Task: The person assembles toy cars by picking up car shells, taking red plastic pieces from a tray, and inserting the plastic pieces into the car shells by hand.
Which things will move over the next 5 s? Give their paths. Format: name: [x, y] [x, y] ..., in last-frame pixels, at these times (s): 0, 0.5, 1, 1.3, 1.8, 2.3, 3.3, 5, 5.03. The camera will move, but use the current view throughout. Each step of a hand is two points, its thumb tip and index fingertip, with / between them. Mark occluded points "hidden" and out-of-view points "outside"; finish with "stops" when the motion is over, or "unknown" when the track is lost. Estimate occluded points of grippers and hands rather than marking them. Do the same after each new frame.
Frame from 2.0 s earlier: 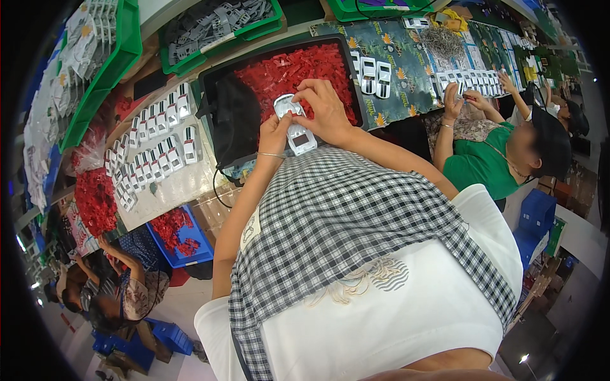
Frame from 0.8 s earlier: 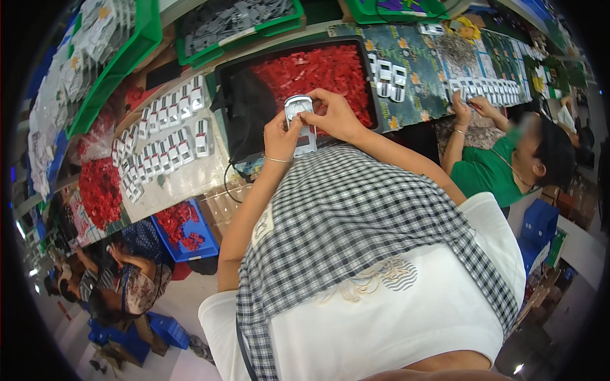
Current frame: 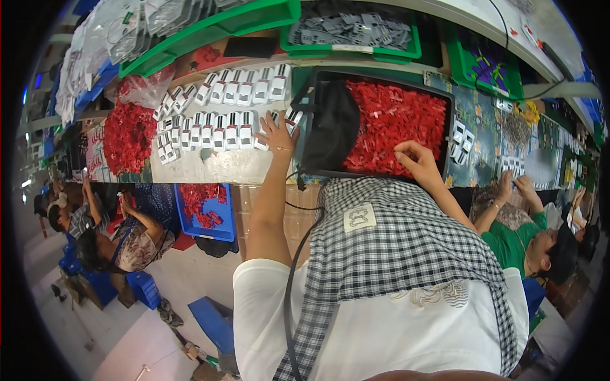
white toy car shell: [291, 120] [254, 128] [230, 129] [250, 121] [249, 132] stops
white toy car shell: [264, 133] [235, 132] stops
white toy car shell: hidden hidden hidden [471, 153] [471, 155] [428, 165] [378, 154] [395, 164] [395, 164]
left hand: [296, 130]/[281, 112] [262, 134]/[247, 118] [243, 130]/[225, 123] [266, 117]/[255, 102] [363, 131]/[364, 112] [413, 170]/[433, 152] [368, 135]/[375, 137] [381, 144]/[390, 145] [382, 144]/[390, 145]
right hand: [398, 156]/[396, 151] [384, 153]/[382, 149] [425, 143]/[427, 139] [454, 157]/[461, 152] [460, 156]/[459, 160] [424, 164]/[415, 162] [415, 139]/[414, 132] [393, 163]/[395, 159] [394, 162]/[397, 158]

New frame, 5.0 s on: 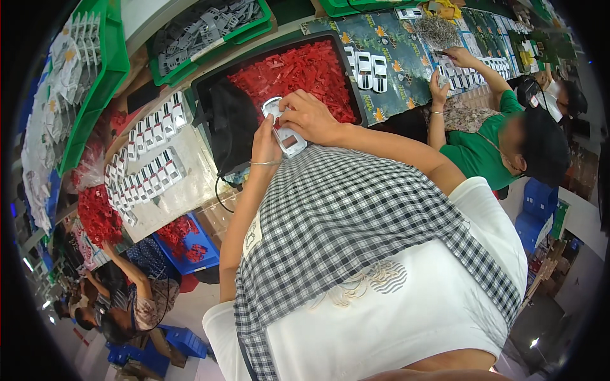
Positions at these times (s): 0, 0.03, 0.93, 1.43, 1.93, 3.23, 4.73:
white toy car shell: [284, 127] [284, 127] [284, 127] [284, 128] [283, 129] [279, 130] [188, 162]
white toy car shell: [379, 73] [379, 73] [379, 73] [379, 73] [379, 73] [379, 73] [306, 128]
left hand: [268, 115]/[282, 112] [269, 115]/[282, 112] [274, 118]/[283, 112] [275, 120]/[284, 116] [276, 119]/[285, 117] [277, 122]/[282, 121] [310, 138]/[314, 108]
right hand: [286, 127]/[286, 122] [287, 126]/[286, 121] [289, 125]/[285, 120] [289, 127]/[287, 121] [287, 120]/[286, 102] [280, 120]/[281, 109] [310, 121]/[305, 126]

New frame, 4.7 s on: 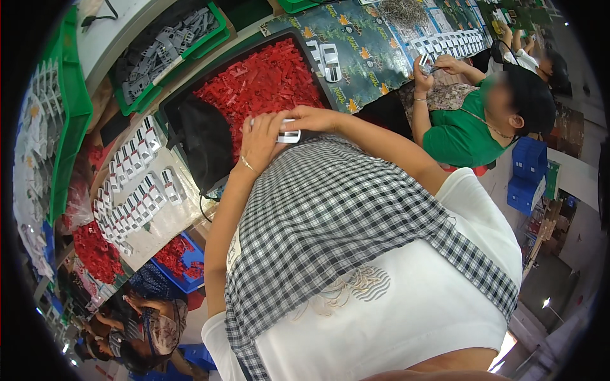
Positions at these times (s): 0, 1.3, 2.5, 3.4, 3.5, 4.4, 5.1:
white toy car shell: [281, 130] [261, 130] [261, 126] [257, 123] [257, 123] [252, 124] [188, 176]
left hand: [285, 142]/[283, 111] [241, 117]/[262, 112] [259, 119]/[258, 112] [253, 118]/[253, 112] [253, 118]/[253, 112] [250, 117]/[249, 116] [197, 171]/[182, 167]
right hand: [282, 125]/[278, 130] [266, 134]/[263, 128] [261, 119]/[261, 101] [262, 126]/[257, 110] [262, 126]/[256, 111] [256, 118]/[254, 116] [267, 120]/[263, 115]

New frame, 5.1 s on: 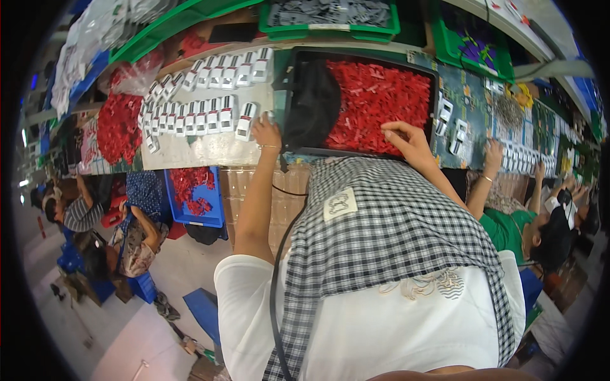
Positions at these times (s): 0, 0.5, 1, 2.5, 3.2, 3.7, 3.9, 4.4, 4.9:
white toy car shell: [246, 122] [239, 119] hidden [230, 118] stops
white toy car shell: [267, 124] [257, 115] [236, 113] [245, 122] stops
white toy car shell: [459, 137] [459, 137] [459, 137] [329, 127] [337, 125] [358, 121] [366, 122] [370, 125] [369, 128]
left hand: [275, 125]/[264, 112] [269, 120]/[259, 107] [253, 118]/[247, 103] [333, 121]/[336, 119] [328, 111]/[339, 111] [355, 109]/[364, 113] [366, 110]/[374, 113] [370, 113]/[375, 119] [371, 125]/[375, 124]
right hand: [388, 135]/[384, 129] [375, 131]/[371, 126] [378, 133]/[375, 131] [387, 108]/[385, 100] [389, 110]/[389, 106] [387, 109]/[388, 99] [379, 121]/[380, 109] [385, 123]/[381, 115] [385, 130]/[381, 123]

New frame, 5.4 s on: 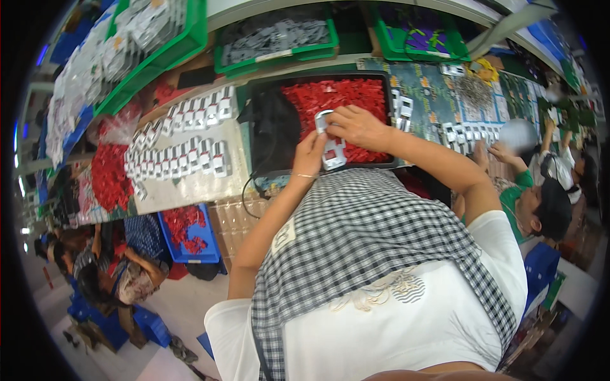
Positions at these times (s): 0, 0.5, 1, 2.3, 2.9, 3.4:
left hand: [325, 136]/[329, 136] [324, 134]/[331, 138] [322, 132]/[333, 138] [331, 135]/[335, 136] [332, 139]/[330, 143] [328, 149]/[324, 146]
right hand: [342, 136]/[333, 130] [338, 140]/[333, 133] [340, 143]/[334, 138] [341, 141]/[343, 131] [339, 139]/[341, 119] [331, 146]/[332, 130]

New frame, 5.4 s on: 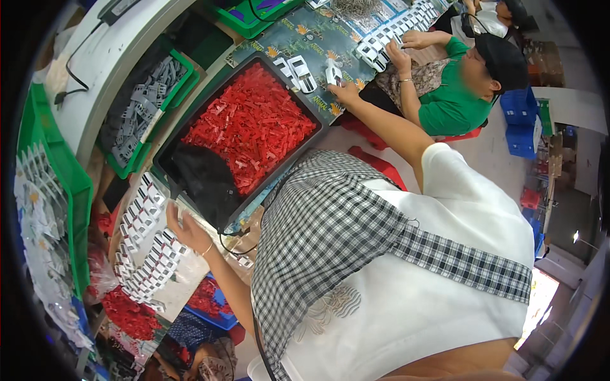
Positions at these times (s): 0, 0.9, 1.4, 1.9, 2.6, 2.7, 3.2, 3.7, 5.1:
white toy car shell: [334, 74] [234, 185] [237, 165] [235, 162] [238, 163] [239, 163] [239, 174] [247, 268] hidden
white toy car shell: hidden [311, 88] [311, 88] [311, 88] [311, 88] [311, 88] [311, 88] [311, 88] [295, 94]
left hand: [186, 216]/[173, 208] [219, 178]/[230, 172] [219, 162]/[232, 153] [221, 158]/[233, 152] [230, 157]/[237, 152] [232, 156]/[239, 152] [233, 171]/[234, 166] [246, 267]/[244, 267] [225, 173]/[217, 156]
right hand: [322, 93]/[329, 89] [255, 122]/[257, 120] [239, 166]/[236, 161] [238, 163]/[236, 159] [238, 157]/[227, 140] [237, 156]/[229, 142] [234, 169]/[229, 157] [244, 174]/[239, 170] [294, 102]/[296, 99]

